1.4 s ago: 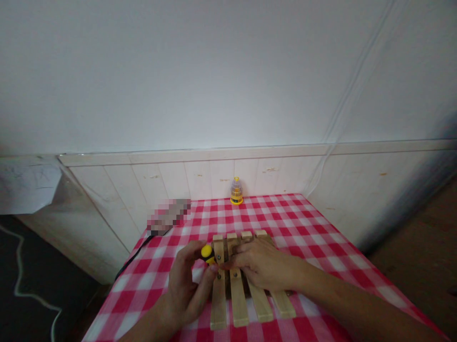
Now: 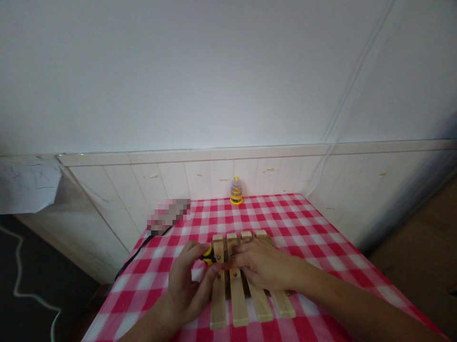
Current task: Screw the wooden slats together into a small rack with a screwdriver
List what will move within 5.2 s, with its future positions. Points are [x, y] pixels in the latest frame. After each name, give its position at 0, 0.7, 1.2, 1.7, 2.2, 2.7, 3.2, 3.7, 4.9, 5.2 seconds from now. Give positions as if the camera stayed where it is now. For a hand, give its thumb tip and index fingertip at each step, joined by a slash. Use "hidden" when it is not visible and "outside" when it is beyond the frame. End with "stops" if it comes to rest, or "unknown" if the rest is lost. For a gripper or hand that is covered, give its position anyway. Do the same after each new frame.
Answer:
yellow and black screwdriver: [209, 256] [210, 257] [210, 258] [210, 259] [210, 256] [210, 255] [205, 242] [207, 241] [213, 245] [213, 243]
left hand: [208, 265]/[205, 248] [207, 268]/[208, 249] [211, 266]/[211, 247] [207, 270]/[205, 250] [209, 264]/[207, 248] [205, 266]/[201, 244] [207, 249]/[196, 230] [208, 247]/[201, 231] [212, 252]/[211, 237] [210, 250]/[209, 234]

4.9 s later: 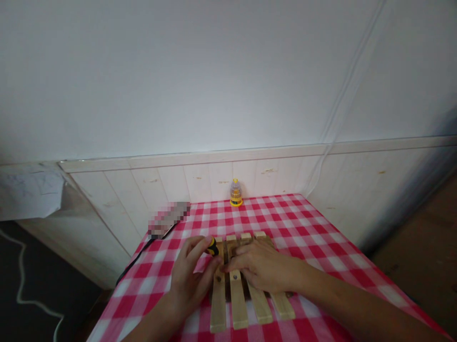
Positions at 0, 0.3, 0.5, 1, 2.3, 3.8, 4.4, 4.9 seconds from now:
yellow and black screwdriver: [213, 248] [212, 246] [212, 245] [213, 246] [212, 247] [212, 248] [205, 254] [209, 257]
left hand: [212, 255]/[210, 240] [210, 253]/[208, 237] [209, 253]/[206, 236] [209, 254]/[207, 238] [208, 255]/[207, 239] [211, 255]/[209, 240] [205, 263]/[196, 245] [208, 264]/[202, 246]

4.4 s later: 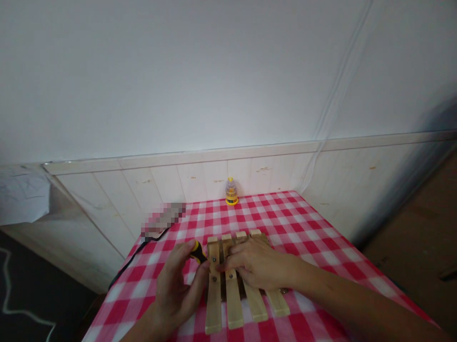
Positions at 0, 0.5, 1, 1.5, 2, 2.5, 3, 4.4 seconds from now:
yellow and black screwdriver: [199, 254] [204, 257] [204, 256] [205, 256] [204, 258] [205, 259] [207, 258] [200, 244]
left hand: [200, 263]/[191, 245] [203, 264]/[197, 246] [205, 263]/[197, 244] [202, 267]/[197, 245] [207, 264]/[202, 251] [205, 266]/[200, 251] [204, 269]/[200, 248] [203, 250]/[193, 231]

